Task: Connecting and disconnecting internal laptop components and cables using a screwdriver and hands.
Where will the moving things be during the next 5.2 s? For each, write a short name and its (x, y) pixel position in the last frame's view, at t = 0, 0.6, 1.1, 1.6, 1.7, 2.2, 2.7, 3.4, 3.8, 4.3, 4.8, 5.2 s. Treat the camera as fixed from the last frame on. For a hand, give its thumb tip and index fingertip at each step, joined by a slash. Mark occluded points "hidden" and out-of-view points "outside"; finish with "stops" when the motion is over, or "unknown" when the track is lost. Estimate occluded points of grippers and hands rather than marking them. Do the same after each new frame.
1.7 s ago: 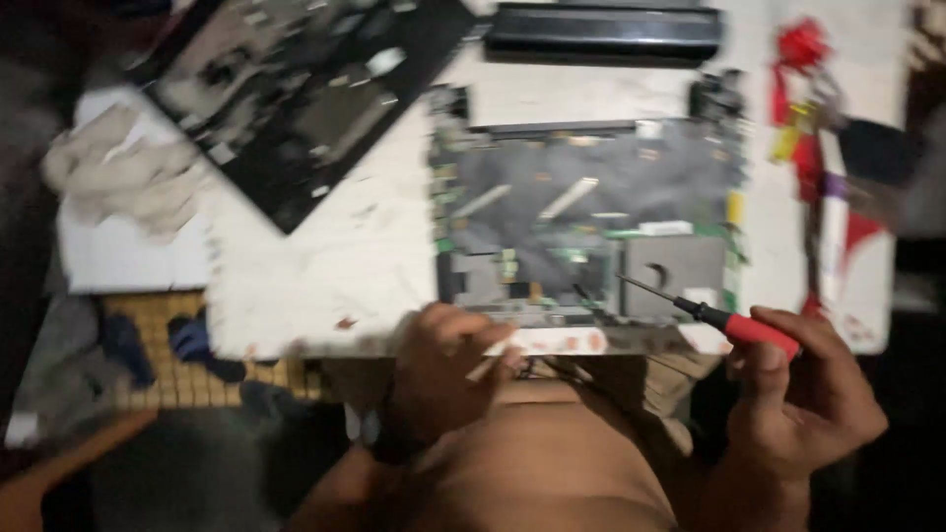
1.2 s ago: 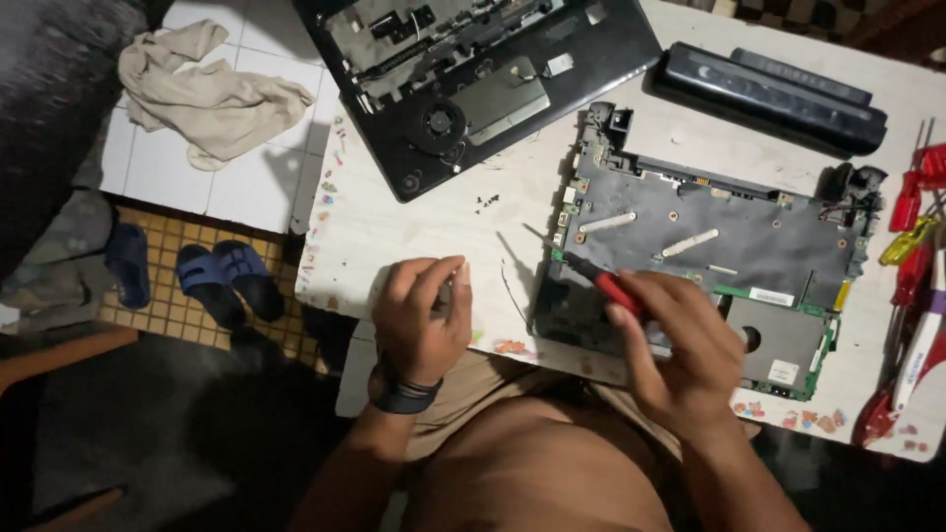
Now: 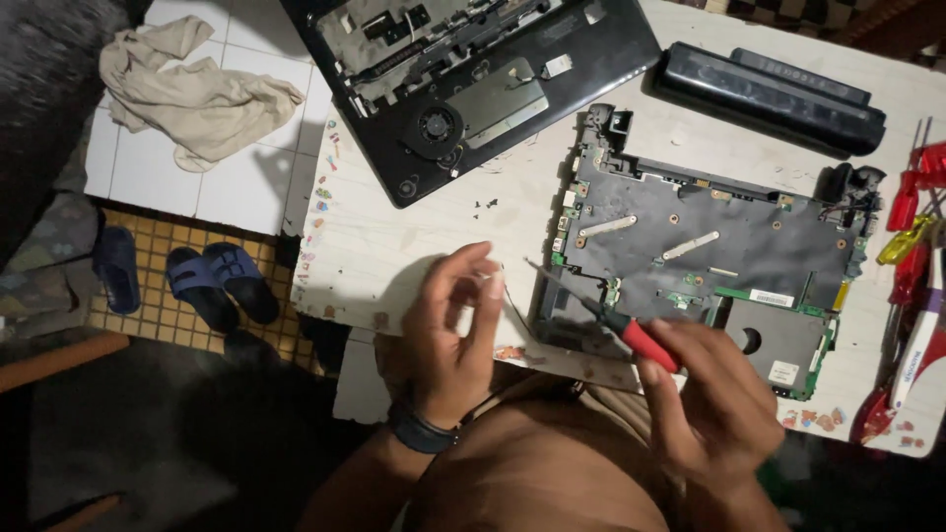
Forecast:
red and black handled screwdriver: (618, 324) (645, 359) (646, 369) (707, 417) (738, 437) (904, 480) (883, 449) (866, 442) (872, 443) (869, 414) (870, 423) (869, 426)
tiny dark screw: (491, 272) (549, 292) (557, 293) (594, 337) (629, 347) (820, 407) (815, 389) (818, 394) hidden hidden hidden hidden
left hand: (493, 283)/(484, 249) (544, 290)/(561, 289) (552, 292)/(569, 301) (591, 323)/(597, 336) (642, 343)/(642, 358) (772, 409)/(778, 396) (770, 404)/(780, 388) (802, 419)/(809, 391) (808, 412)/(827, 417) (784, 397)/(922, 383) (782, 406)/(937, 394) (797, 418)/outside
right hand: (648, 358)/(657, 327) (685, 401)/(698, 367) (671, 415)/(689, 392) (729, 472)/(747, 425) (768, 494)/(775, 445) outside (914, 459)/(922, 463) (874, 438)/(901, 470) (882, 461)/(935, 417) (887, 455)/(937, 404) (896, 456)/(910, 432) (893, 460)/(906, 430)

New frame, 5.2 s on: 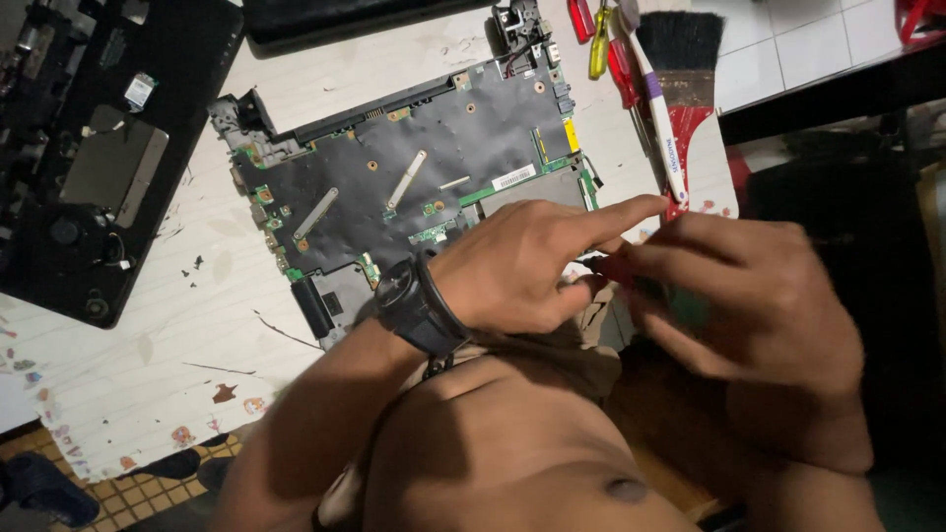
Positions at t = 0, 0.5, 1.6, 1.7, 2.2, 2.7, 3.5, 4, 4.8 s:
red and black handled screwdriver: (609, 266) (612, 265) (619, 263) (623, 265) (616, 269) (615, 272) (701, 269) (666, 190) (662, 173)
left hand: (573, 286)/(662, 200) (598, 290)/(668, 197) (522, 285)/(548, 260) (528, 280)/(550, 260) (537, 268)/(554, 257) (533, 272)/(555, 257) (536, 285)/(555, 259) outside/(925, 508) (345, 363)/(332, 313)
right hand: (626, 292)/(619, 259) (609, 284)/(629, 262) (619, 283)/(620, 259) (616, 283)/(620, 257) (608, 284)/(648, 274) (600, 284)/(654, 283) (731, 277)/(736, 257) (735, 198)/(719, 199) (663, 196)/(682, 195)

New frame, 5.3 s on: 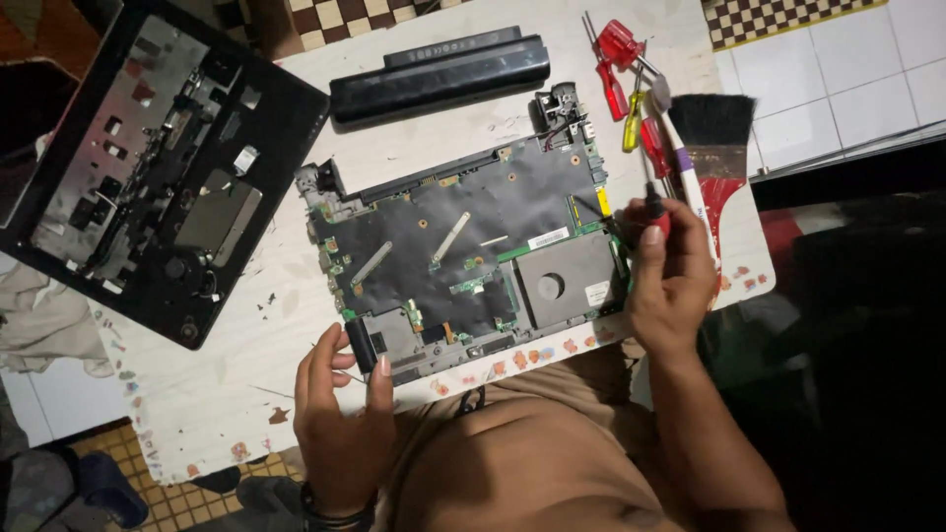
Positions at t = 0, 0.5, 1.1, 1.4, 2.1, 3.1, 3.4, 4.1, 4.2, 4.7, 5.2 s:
red and black handled screwdriver: (653, 204) (640, 210) (619, 187) (623, 185) (608, 163) (622, 157) (618, 158) (614, 153) (613, 154) (635, 158) (493, 389)
tiny dark screw: hidden hidden hidden hidden hidden hidden hidden (263, 298) (262, 297) (305, 341) (395, 376)
left hand: (376, 364)/(334, 328) (384, 362)/(343, 328) (384, 348)/(336, 313) (374, 345)/(337, 311) (372, 341)/(337, 312) (363, 346)/(331, 321) (240, 353)/(238, 341) (261, 309)/(259, 308) (259, 310)/(257, 310) (303, 360)/(299, 351) (371, 386)/(363, 379)
right hand: (657, 231)/(661, 205) (648, 240)/(650, 214) (633, 214)/(633, 188) (635, 214)/(632, 189) (627, 187)/(625, 158) (630, 181)/(630, 157) (628, 178)/(633, 156) (622, 181)/(628, 156) (621, 181)/(627, 157) (640, 185)/(641, 162) (523, 417)/(503, 372)

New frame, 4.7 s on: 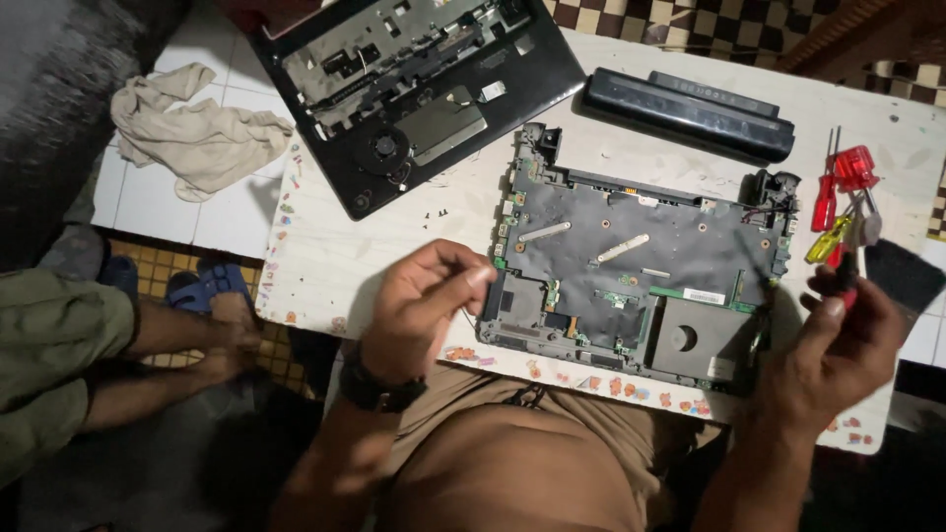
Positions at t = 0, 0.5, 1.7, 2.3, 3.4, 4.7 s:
red and black handled screwdriver: (846, 272) (635, 397) (601, 397) (604, 396) (611, 394) (638, 385)
tiny dark screw: (489, 267) (575, 338) hidden (538, 348) (580, 337) (620, 311)
left hand: (478, 282)/(480, 272) (550, 335)/(544, 326) (540, 329)/(533, 341) (535, 338)/(530, 342) (581, 316)/(582, 337) (608, 323)/(625, 311)
right hand: (838, 297)/(847, 278) (660, 435)/(648, 388) (631, 438)/(625, 389) (623, 430)/(616, 383) (626, 431)/(613, 384) (656, 428)/(666, 399)

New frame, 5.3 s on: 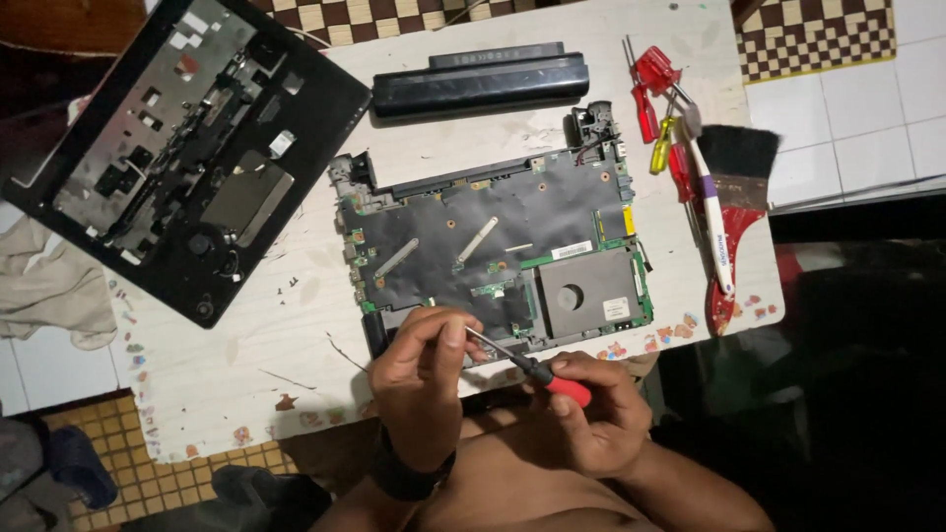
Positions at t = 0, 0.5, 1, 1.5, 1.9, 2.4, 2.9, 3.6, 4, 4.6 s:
red and black handled screwdriver: (535, 369) (668, 323) (686, 196) (681, 192) (682, 195) (678, 193) (679, 193) (678, 141) (692, 141) (687, 153)
tiny dark screw: (467, 327) hidden hidden hidden hidden hidden hidden (609, 147) (627, 152) (629, 166)
left hand: (455, 325)/(475, 333) (486, 316)/(455, 276) (434, 310)/(405, 280) (412, 322)/(387, 288) stops
right hand: (562, 401)/(566, 371) (676, 330)/(679, 314) (699, 223)/(700, 213) (699, 222)/(700, 209) (699, 223)/(700, 212) (697, 223)/(697, 212) (703, 224)/(702, 214) (693, 126)/(697, 127) (701, 120)/(712, 130) (693, 134)/(706, 146)

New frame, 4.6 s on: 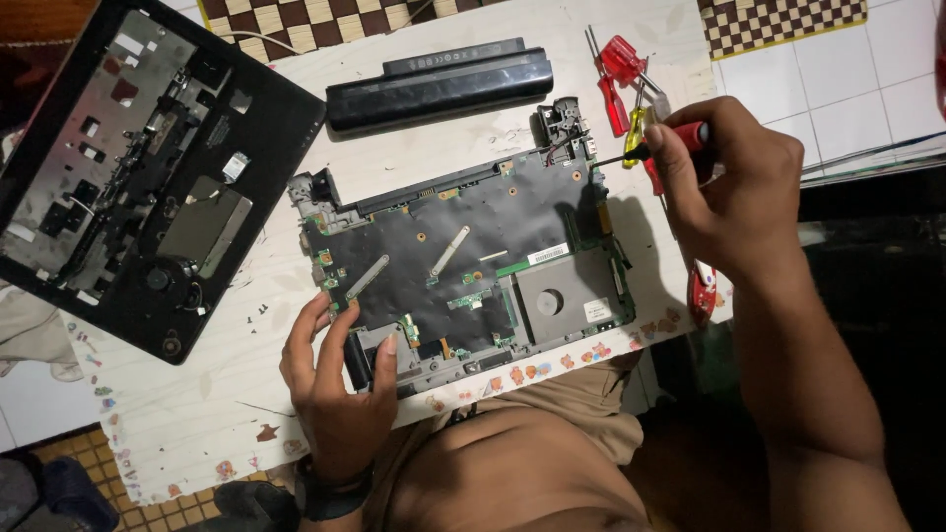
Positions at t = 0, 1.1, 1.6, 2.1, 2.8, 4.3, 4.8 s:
red and black handled screwdriver: (650, 148) (624, 120) (610, 116) (610, 111) (610, 122) stops
tiny dark screw: (593, 164) (549, 149) (544, 151) hidden hidden hidden hidden
right hand: (655, 128)/(669, 139) (626, 91)/(649, 109) (597, 93)/(620, 96) (638, 92)/(623, 41) (611, 84)/(617, 71) (610, 122)/(631, 83) (624, 112)/(653, 92)

